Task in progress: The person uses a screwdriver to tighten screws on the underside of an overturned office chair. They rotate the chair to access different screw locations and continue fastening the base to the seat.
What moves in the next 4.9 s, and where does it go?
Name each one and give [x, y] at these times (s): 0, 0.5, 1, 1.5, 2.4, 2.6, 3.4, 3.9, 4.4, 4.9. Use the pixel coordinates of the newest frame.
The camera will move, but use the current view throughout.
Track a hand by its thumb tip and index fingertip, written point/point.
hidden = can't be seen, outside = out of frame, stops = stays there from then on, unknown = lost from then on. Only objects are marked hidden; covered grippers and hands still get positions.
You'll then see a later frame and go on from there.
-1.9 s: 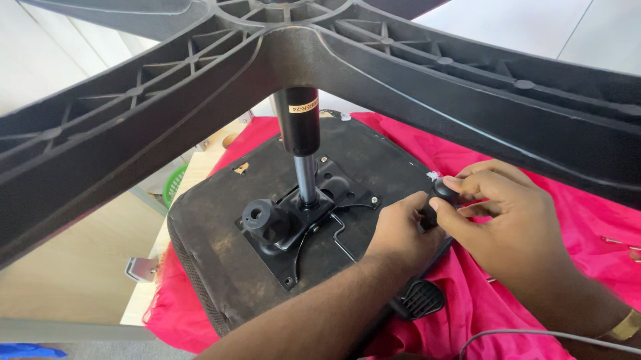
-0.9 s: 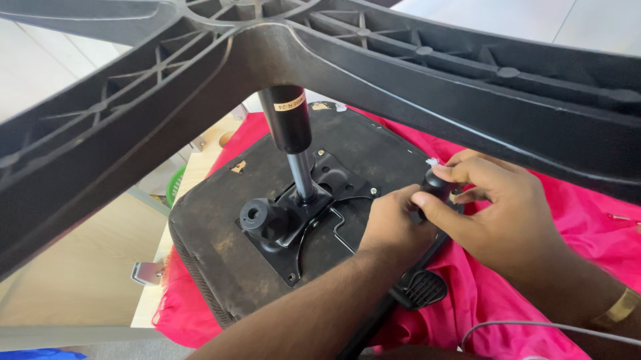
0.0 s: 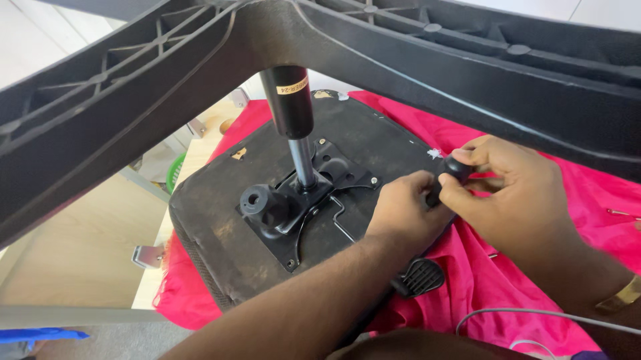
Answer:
left hand: [454, 198]/[438, 193] [448, 200]/[435, 190] [448, 194]/[435, 185] [452, 197]/[440, 182] [452, 195]/[438, 185] [448, 198]/[432, 186] [454, 199]/[442, 182] [448, 195]/[428, 189] [442, 193]/[423, 188] [439, 196]/[425, 188]

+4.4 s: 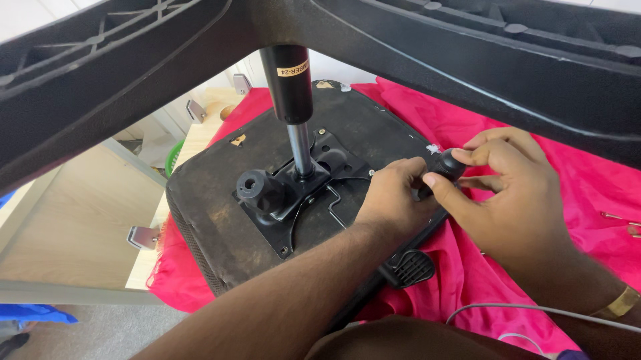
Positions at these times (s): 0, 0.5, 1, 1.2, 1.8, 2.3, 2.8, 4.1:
left hand: [440, 193]/[421, 187] [437, 196]/[424, 187] [443, 195]/[433, 187] [440, 195]/[421, 187] [446, 190]/[431, 179] [440, 189]/[424, 177] [440, 187]/[426, 176] [451, 184]/[444, 159]
right hand: [437, 182]/[459, 161] [440, 178]/[453, 153] [443, 179]/[454, 151] [435, 180]/[449, 151] [435, 178]/[446, 147] stops

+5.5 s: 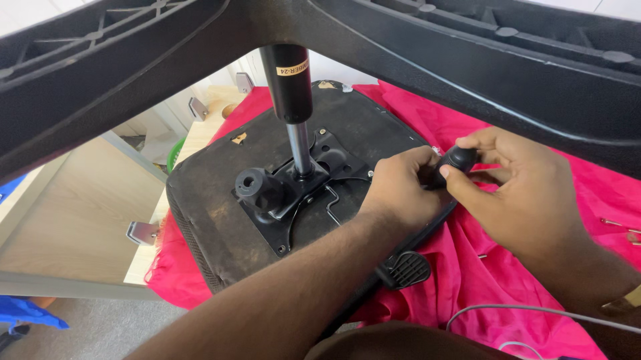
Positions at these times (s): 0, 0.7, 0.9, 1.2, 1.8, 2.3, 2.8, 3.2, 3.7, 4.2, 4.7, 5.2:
black-handled screwdriver: [441, 172] [439, 170] [436, 169] [436, 170] [434, 178] [431, 180] [430, 175] [433, 174] [438, 172] [429, 182] [424, 186] [439, 189]
left hand: [455, 189]/[439, 180] [452, 191]/[437, 180] [446, 189]/[432, 180] [447, 194]/[429, 180] [443, 195]/[424, 180] [443, 203]/[429, 187] [444, 199]/[429, 182] [442, 193]/[433, 179] [439, 195]/[429, 180] [427, 199]/[420, 176] [408, 230]/[393, 206] [406, 224]/[396, 211]
right hand: [451, 174]/[460, 145] [445, 174]/[451, 149] [442, 179]/[450, 154] [445, 179]/[445, 156] [450, 185]/[440, 157] [439, 181]/[444, 169] [437, 182]/[442, 152] [446, 175]/[450, 152] [447, 176]/[458, 150] [444, 180]/[442, 156] [442, 183]/[438, 158] [474, 179]/[483, 158]

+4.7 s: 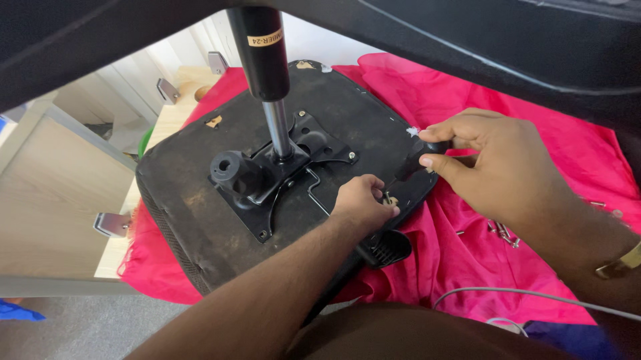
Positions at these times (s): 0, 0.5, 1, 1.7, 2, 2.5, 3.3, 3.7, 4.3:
black-handled screwdriver: [410, 166] [425, 169] [430, 225] [444, 244] [467, 210] [486, 205] [543, 211] [522, 246] [479, 247]
black office chair: [283, 159] [283, 159] [283, 159] [283, 159] [283, 159] [283, 159] [283, 159] [275, 161] [305, 151]
small metal screw: [387, 197] hidden hidden hidden hidden [438, 209] [469, 198] [483, 193] [483, 193]
left hand: [395, 213]/[380, 189] [393, 206]/[383, 194] [387, 200]/[376, 196] [394, 204]/[387, 197] [408, 198]/[403, 191] [447, 208]/[439, 210] [355, 275]/[342, 245] [235, 289]/[219, 304] [280, 267]/[283, 277]
right hand: [428, 162]/[424, 136] [460, 158]/[469, 135] [458, 264]/[460, 250] [451, 284]/[466, 286] [444, 222]/[453, 238] [454, 211]/[441, 210] [504, 219]/[502, 217] [495, 265]/[493, 258] [459, 267]/[457, 263]

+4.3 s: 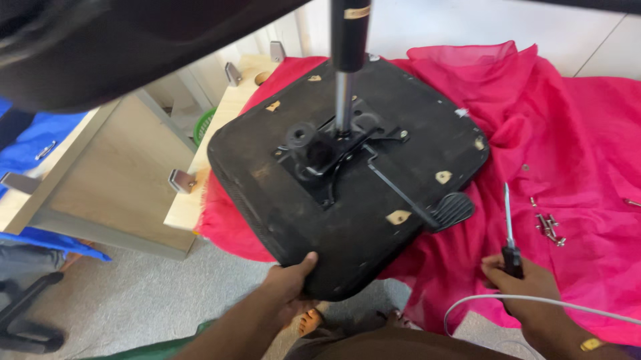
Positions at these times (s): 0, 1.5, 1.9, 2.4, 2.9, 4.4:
black-handled screwdriver: [511, 250] [443, 278] [443, 281] [461, 265] [458, 288] [492, 264]
black office chair: [343, 145] [336, 159] stops
left hand: [313, 254]/[313, 266] [227, 211]/[222, 226] [224, 199]/[209, 194] [226, 223]/[209, 220] [227, 212]/[225, 223] [233, 238]/[228, 248]
right hand: [489, 269]/[487, 265] [416, 277]/[419, 282] [409, 287]/[412, 284] [426, 275]/[433, 262] [428, 282]/[437, 280] [450, 266]/[464, 269]

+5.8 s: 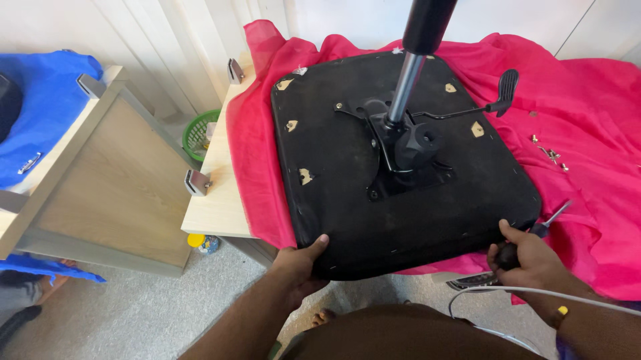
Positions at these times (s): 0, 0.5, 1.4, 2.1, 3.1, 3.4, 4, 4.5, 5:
black-handled screwdriver: [537, 231] [496, 249] [522, 212] [519, 240] [524, 237] [521, 237] [531, 239] [555, 209] [553, 195]
black office chair: [395, 130] [395, 129] [379, 120] [400, 133] [417, 128] [417, 122] [418, 122] [415, 120] [416, 126]
left hand: [324, 236]/[320, 248] [328, 233]/[319, 242] [338, 247]/[331, 256] [368, 245]/[357, 267] [290, 176]/[284, 179] [282, 135]/[264, 133] [302, 125]/[272, 123] [291, 142]/[271, 142] [288, 174]/[270, 169]
right hand: [505, 219]/[506, 235] [468, 233]/[468, 253] [483, 206]/[480, 215] [490, 228]/[486, 245] [488, 227]/[497, 243] [488, 227]/[492, 240] [489, 223]/[500, 239] [510, 208]/[521, 219] [517, 201]/[530, 211]

